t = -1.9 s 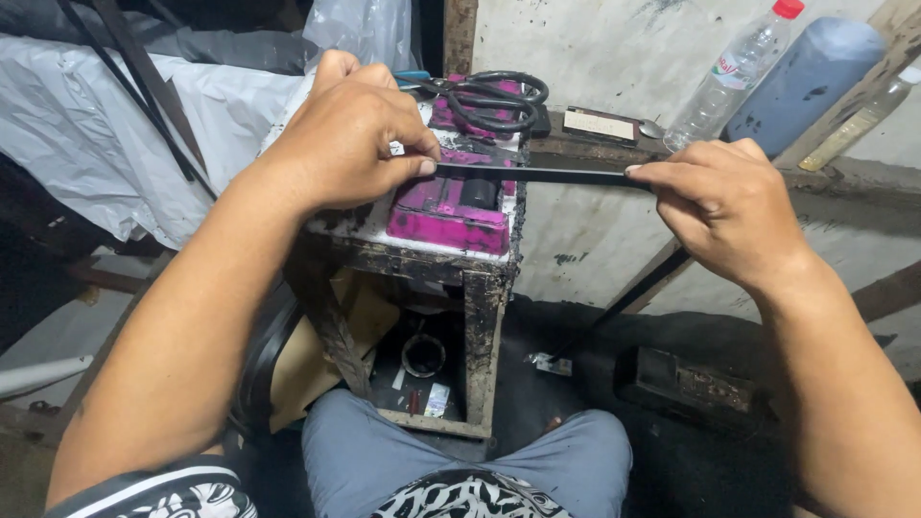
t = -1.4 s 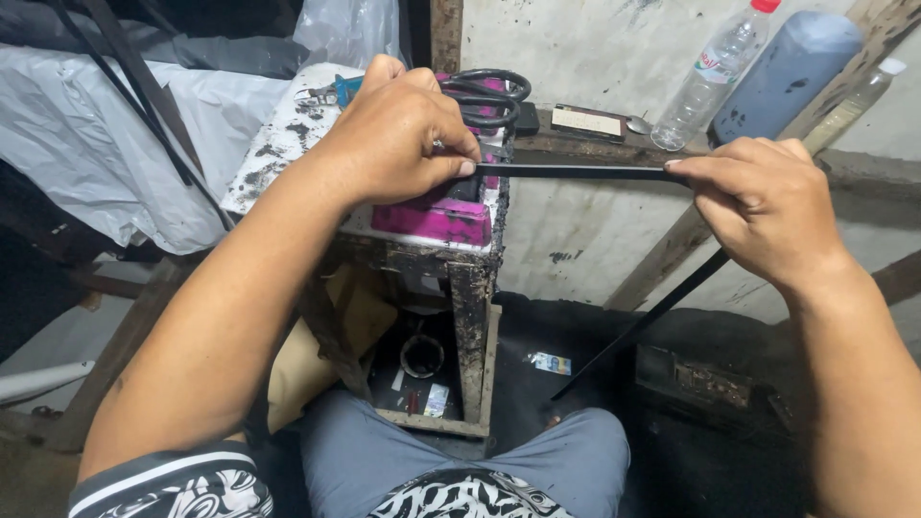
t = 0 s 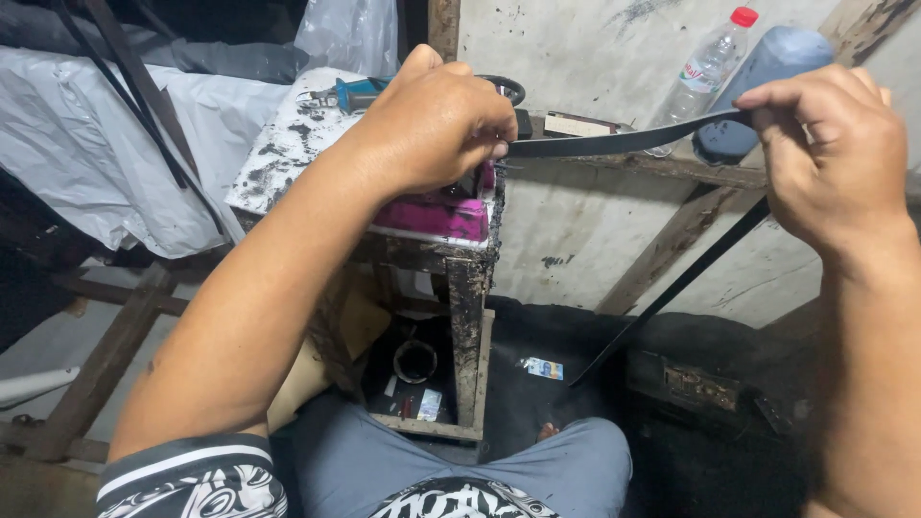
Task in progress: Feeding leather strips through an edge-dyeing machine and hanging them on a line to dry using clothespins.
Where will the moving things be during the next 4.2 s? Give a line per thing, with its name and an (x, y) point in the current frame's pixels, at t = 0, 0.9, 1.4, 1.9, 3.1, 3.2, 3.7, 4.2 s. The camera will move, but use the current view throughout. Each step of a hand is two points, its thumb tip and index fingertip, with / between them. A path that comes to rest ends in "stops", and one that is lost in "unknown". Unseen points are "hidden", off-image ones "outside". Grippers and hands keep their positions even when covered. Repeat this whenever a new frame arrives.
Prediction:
black leather strip: (691, 125) (646, 77) (643, 79) (690, 99) (814, 114) (809, 129) outside outside
left hand: (498, 149)/(500, 149) (451, 141)/(450, 137) (462, 138)/(458, 137) (492, 133)/(492, 133) (768, 37)/(747, 36) (775, 48)/(752, 40) outside/(902, 29) outside
right hand: (757, 110)/(748, 110) (680, 72)/(667, 69) (684, 83)/(666, 75) (721, 113)/(702, 97) (744, 166)/(727, 149) (778, 147)/(755, 132) outside outside

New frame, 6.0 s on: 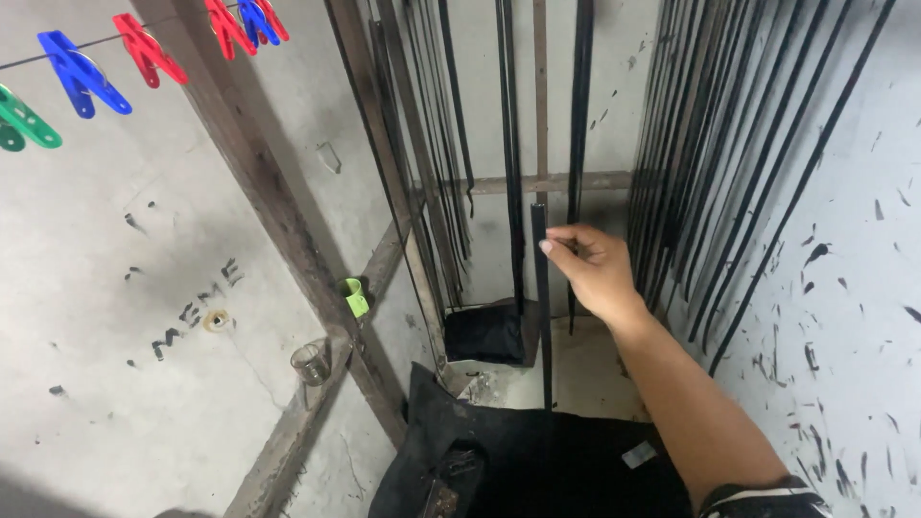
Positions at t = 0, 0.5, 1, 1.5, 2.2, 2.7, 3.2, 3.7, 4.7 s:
black leather strip: (545, 317) (524, 291) (548, 263) (560, 195) (541, 152) (531, 142) (533, 136) (530, 131) (534, 114)
right hand: (547, 246)/(548, 236) (532, 210)/(535, 201) (556, 169)/(553, 158) (564, 95)/(559, 85) (529, 70)/(525, 58) (522, 48)/(518, 37) (524, 40)/(520, 29) (516, 33)/(512, 13) (504, 16)/outside

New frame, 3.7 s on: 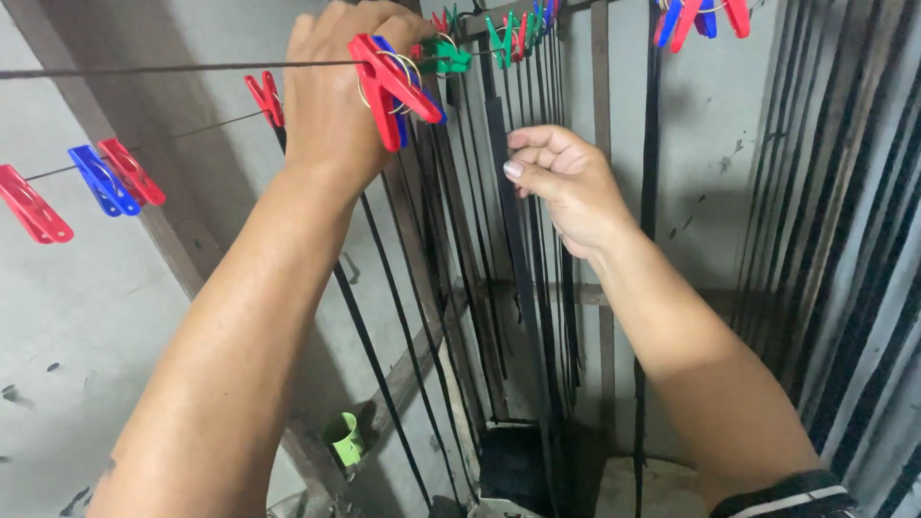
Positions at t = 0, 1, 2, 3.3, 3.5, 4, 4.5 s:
black leather strip: (528, 309) (534, 289) (499, 279) (480, 297) (476, 295) (464, 291) (456, 287)
green clothespin: (449, 59) (447, 66) (458, 46) (400, 46) stops
left hand: (429, 56)/(426, 34) (444, 53)/(444, 21) (430, 23)/(439, 18) (396, 26)/(411, 22) (387, 27)/(402, 20) (355, 20)/(382, 46) (310, 229)/(316, 187)
right hand: (515, 171)/(511, 142) (497, 149)/(485, 123) (497, 178)/(479, 158) (509, 353)/(489, 337) (509, 361)/(490, 347) (505, 374)/(482, 357) (496, 367)/(478, 352)

